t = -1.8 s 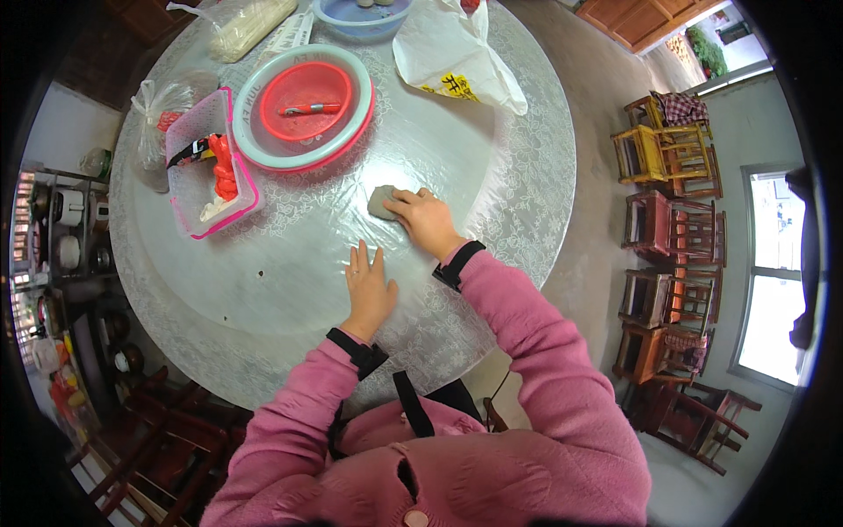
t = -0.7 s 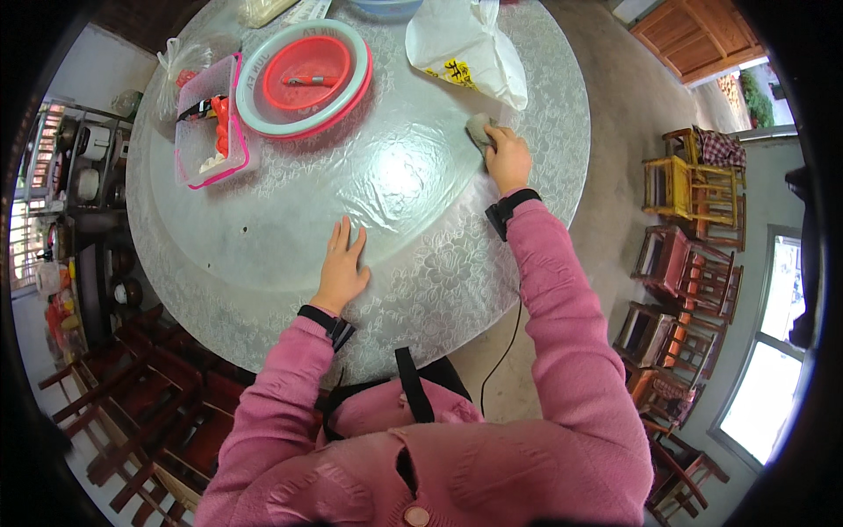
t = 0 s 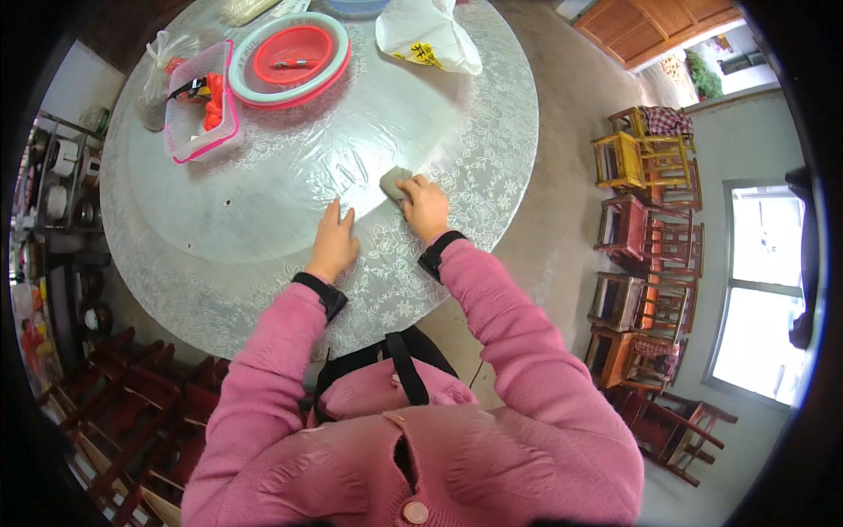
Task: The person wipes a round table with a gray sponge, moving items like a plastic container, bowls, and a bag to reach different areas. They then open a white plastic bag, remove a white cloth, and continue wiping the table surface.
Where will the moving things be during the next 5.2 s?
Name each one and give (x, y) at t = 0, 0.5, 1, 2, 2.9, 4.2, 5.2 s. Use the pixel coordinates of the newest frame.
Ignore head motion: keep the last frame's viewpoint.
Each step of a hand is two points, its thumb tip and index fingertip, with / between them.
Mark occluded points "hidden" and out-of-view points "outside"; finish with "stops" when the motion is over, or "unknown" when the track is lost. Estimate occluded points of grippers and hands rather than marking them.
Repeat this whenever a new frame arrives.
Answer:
gray sponge: (395, 183) (396, 225) (452, 194) (473, 207) (482, 95) (510, 66) (510, 66)
white plastic bag with yellow print: (425, 36) (425, 36) (425, 36) (425, 36) (425, 36) (443, 55) (423, 94)
left hand: (351, 239)/(351, 209) (393, 283)/(386, 246) (411, 270)/(386, 238) (405, 252)/(383, 235) (452, 200)/(433, 190) (427, 63)/(416, 70) (434, 106)/(423, 110)
right hand: (406, 199)/(399, 185) (404, 233)/(396, 220) (451, 207)/(441, 193) (478, 213)/(464, 207) (488, 108)/(475, 97) (458, 26)/(452, 25) (469, 116)/(448, 119)

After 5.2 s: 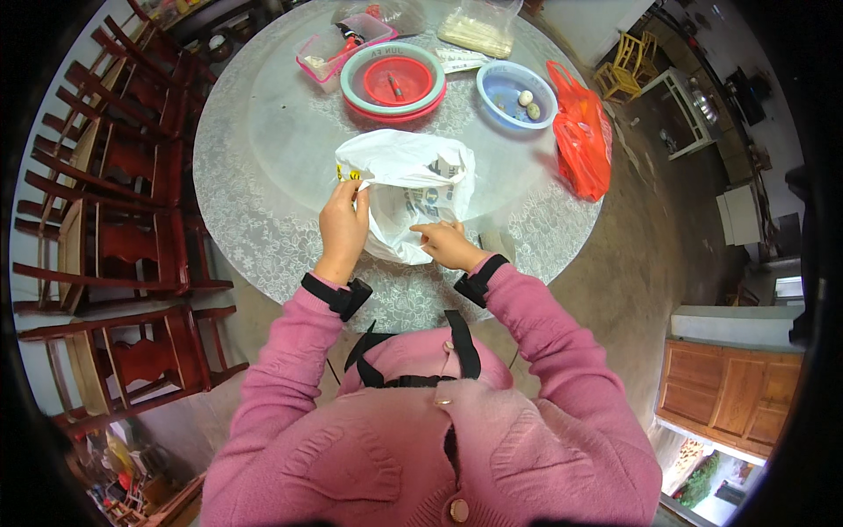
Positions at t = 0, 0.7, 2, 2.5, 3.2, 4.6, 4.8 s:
white plastic bag with yellow print: (406, 191) (426, 201) (435, 209) (427, 219) (434, 227) (421, 196) (421, 179)
left hand: (365, 189)/(361, 184) (397, 207)/(396, 199) (381, 211)/(395, 215) (380, 220)/(377, 217) (367, 231)/(362, 221) (344, 188)/(351, 182) (365, 170)/(377, 163)
right hand: (425, 249)/(412, 232) (472, 208)/(472, 178) (497, 209)/(483, 203) (490, 226)/(491, 212) (519, 221)/(524, 214) (511, 208)/(523, 185) (452, 210)/(470, 151)

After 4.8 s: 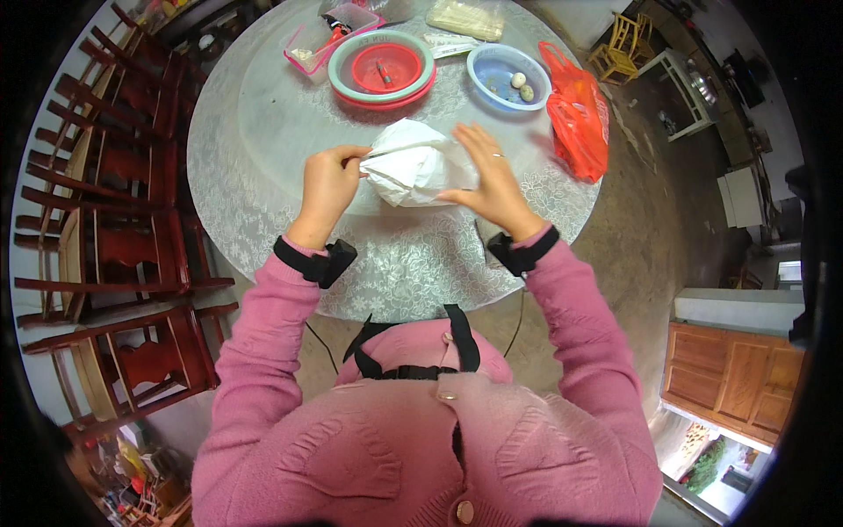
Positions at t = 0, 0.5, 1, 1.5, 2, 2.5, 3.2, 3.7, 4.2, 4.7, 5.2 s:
white plastic bag with yellow print: (412, 165) (415, 151) (418, 182) (422, 190) (445, 174) (428, 169) (418, 187) (423, 190) stops
left hand: (354, 159)/(366, 151) (414, 187)/(380, 105) (431, 196)/(414, 139) (420, 193)/(427, 165) (415, 199)/(422, 174) (396, 180)/(404, 166) (398, 177)/(405, 170) (403, 187)/(413, 176) (413, 198)/(412, 186) (382, 192)/(389, 188) (389, 195)/(391, 188)
right hand: (444, 195)/(460, 134) (437, 165)/(431, 145) (418, 180)/(409, 155) (421, 188)/(424, 162) (456, 156)/(460, 152) (456, 196)/(456, 141) (456, 192)/(455, 174) (448, 183)/(459, 196) (447, 197)/(437, 166) (470, 199)/(471, 192) (463, 194)/(477, 202)

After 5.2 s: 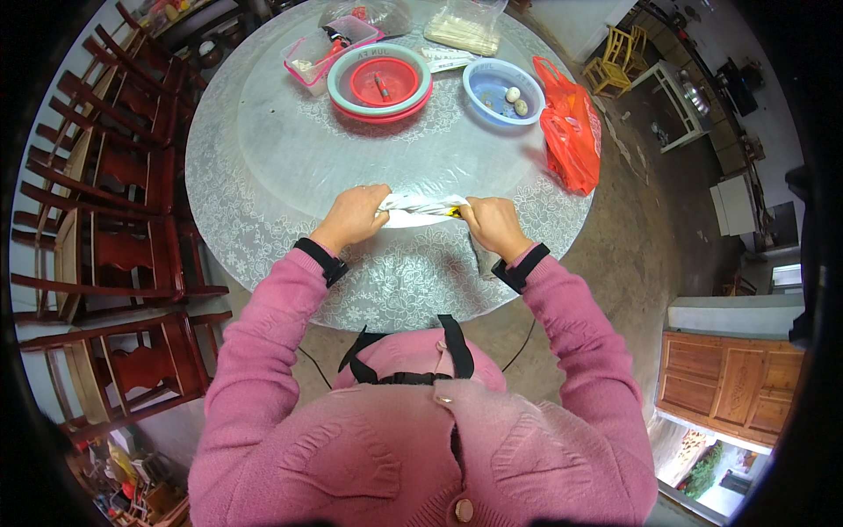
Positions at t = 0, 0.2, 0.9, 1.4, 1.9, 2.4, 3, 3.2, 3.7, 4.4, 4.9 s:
white plastic bag with yellow print: (421, 206) (423, 207) (418, 216) (422, 203) (423, 192) (421, 181) (425, 196) (425, 189) (417, 171) (439, 186) (427, 172)
left hand: (385, 207)/(387, 200) (390, 208)/(393, 198) (393, 230)/(386, 215) (409, 216)/(413, 192) (412, 206)/(415, 196) (414, 191)/(400, 164) (408, 196)/(404, 177) (406, 192)/(402, 174) (403, 186)/(396, 164) (420, 190)/(429, 172) (411, 191)/(420, 181)
right hand: (457, 207)/(471, 214) (452, 211)/(470, 219) (448, 204)/(458, 218) (446, 198)/(448, 209) (449, 197)/(447, 213) (430, 221)/(437, 238) (436, 231)/(441, 225) (445, 228)/(450, 220) (446, 220)/(444, 217) (446, 201)/(433, 208) (464, 190)/(448, 180)

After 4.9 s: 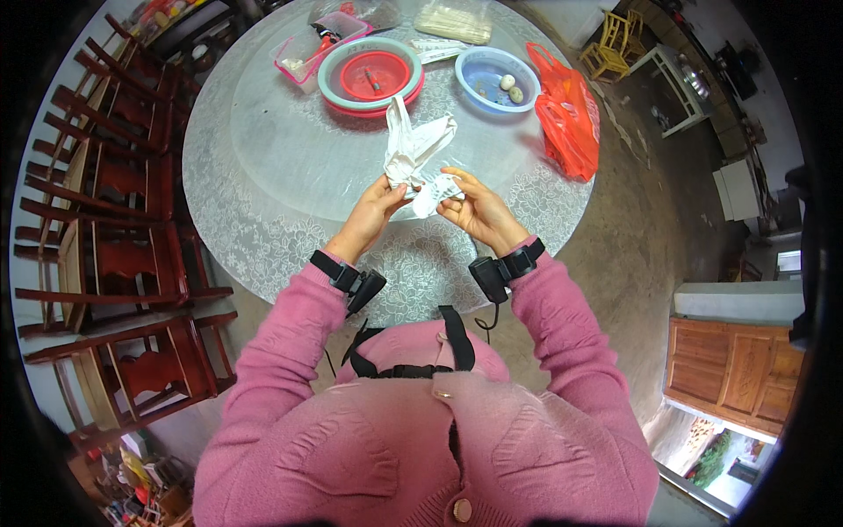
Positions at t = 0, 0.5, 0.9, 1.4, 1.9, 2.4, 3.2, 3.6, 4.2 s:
white plastic bag with yellow print: (419, 165) (423, 161) (427, 164) (440, 164) (450, 166) (449, 159) (459, 156) (463, 168) (460, 176)
left hand: (403, 185)/(413, 173) (410, 182)/(415, 165) (441, 200)/(445, 188) (432, 181)/(432, 168) (441, 186)/(436, 163) (428, 159)/(426, 150) (438, 177)/(429, 134) (433, 185)/(443, 145) (436, 193)/(440, 171)
right hand: (457, 181)/(442, 172) (440, 177)/(433, 179) (433, 174)/(434, 179) (431, 173)/(430, 174) (447, 164)/(439, 155) (442, 162)/(439, 151) (446, 170)/(450, 157) (441, 181)/(446, 166) (442, 199)/(452, 168)

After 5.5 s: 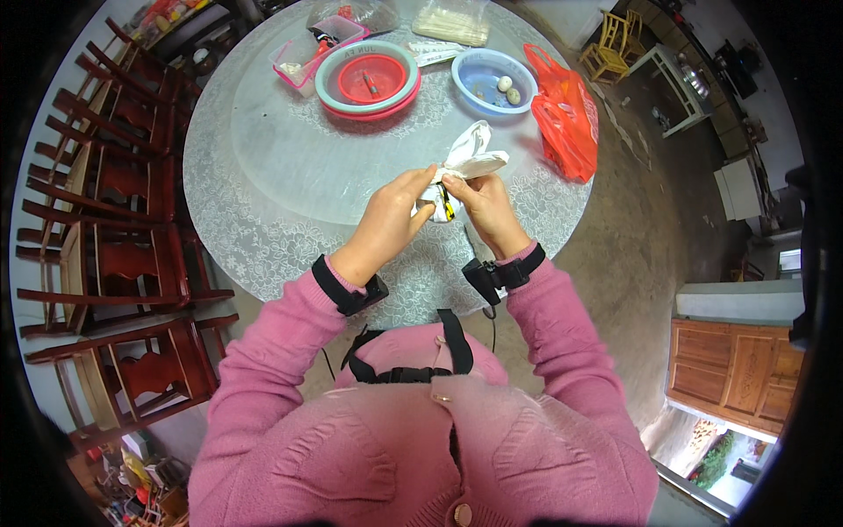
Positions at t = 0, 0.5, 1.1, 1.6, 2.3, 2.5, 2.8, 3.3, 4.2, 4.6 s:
white plastic bag with yellow print: (456, 175) (435, 171) (427, 174) (429, 159) (420, 174) (425, 182) (412, 173) (370, 93) (367, 83) (367, 83)
left hand: (432, 207)/(437, 168) (416, 195)/(417, 158) (424, 200)/(417, 177) (435, 194)/(415, 160) (421, 199)/(430, 169) (419, 197)/(421, 167) (409, 187)/(406, 157) (365, 107)/(356, 87) (389, 159)/(388, 139) (396, 199)/(397, 182)
right hand: (446, 180)/(443, 167) (426, 203)/(433, 166) (439, 198)/(447, 171) (446, 197)/(446, 188) (449, 183)/(450, 182) (452, 181)/(453, 182) (440, 171)/(443, 174) (449, 195)/(450, 177) (471, 260)/(478, 235) (485, 248)/(498, 230)

